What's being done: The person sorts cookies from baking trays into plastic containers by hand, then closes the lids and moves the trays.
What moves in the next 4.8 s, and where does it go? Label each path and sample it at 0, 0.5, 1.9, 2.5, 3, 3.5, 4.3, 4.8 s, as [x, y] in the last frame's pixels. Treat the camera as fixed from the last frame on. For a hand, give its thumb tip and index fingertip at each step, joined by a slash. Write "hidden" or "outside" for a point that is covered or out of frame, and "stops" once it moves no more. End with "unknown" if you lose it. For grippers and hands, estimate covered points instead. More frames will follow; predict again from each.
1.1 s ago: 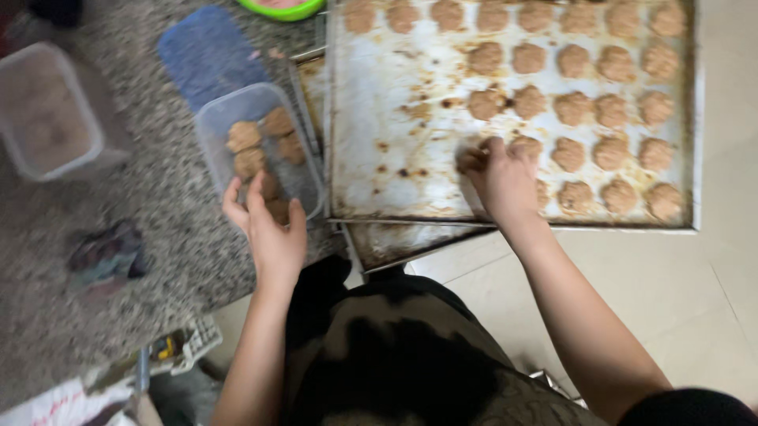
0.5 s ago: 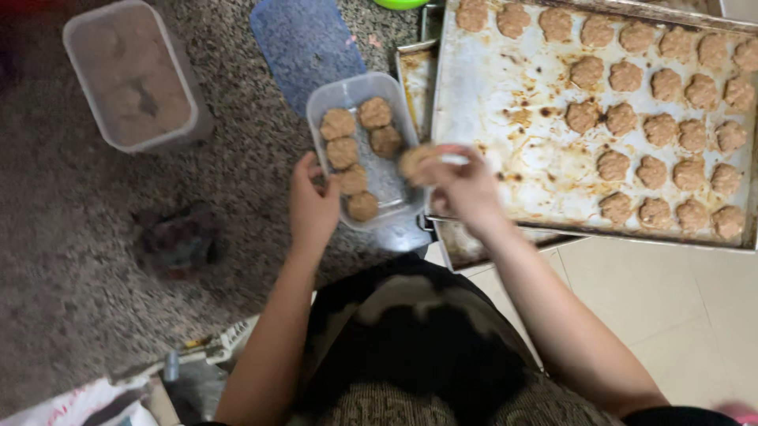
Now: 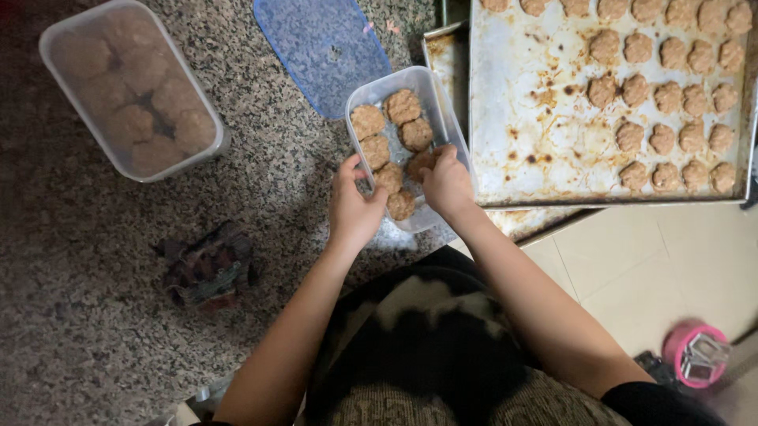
round brown cookie: [419, 166] [425, 164] [465, 160] stops
round brown cookie: [634, 176] [634, 176] [634, 176] [621, 179] [628, 143] [631, 146] [642, 143] [463, 183]
metal baking tray with cookies: [614, 89] [614, 89] [614, 89] [595, 97] [595, 99] [603, 99] [637, 84] [637, 84]
open clear plastic container: [409, 148] [410, 145] [487, 146] [487, 146] [487, 146] [487, 146] [487, 146] [450, 148]
left hand: [384, 186]/[360, 154] [388, 186]/[361, 155] [600, 162]/[602, 126] [613, 170]/[610, 136] [608, 171]/[594, 141] [608, 172]/[590, 140] [520, 165]/[502, 143] [423, 191]/[409, 172]
right hand: [422, 169]/[443, 150] [434, 194]/[422, 188] [634, 192]/[655, 179] [635, 192]/[651, 163] [651, 152]/[651, 139] [651, 152]/[657, 128] [657, 156]/[668, 139] [475, 181]/[458, 176]

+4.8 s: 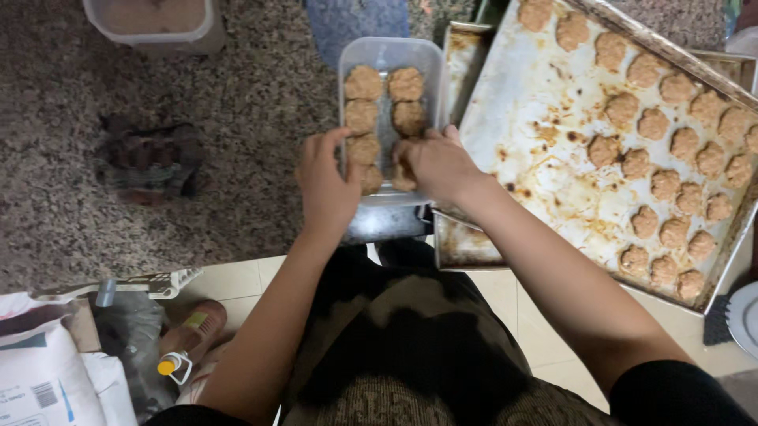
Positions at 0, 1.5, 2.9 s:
left hand: [355, 160]/[346, 133] [376, 158]/[374, 156] [386, 165]/[384, 165]
right hand: [414, 173]/[400, 164] [413, 151]/[413, 139] [427, 138]/[421, 124]

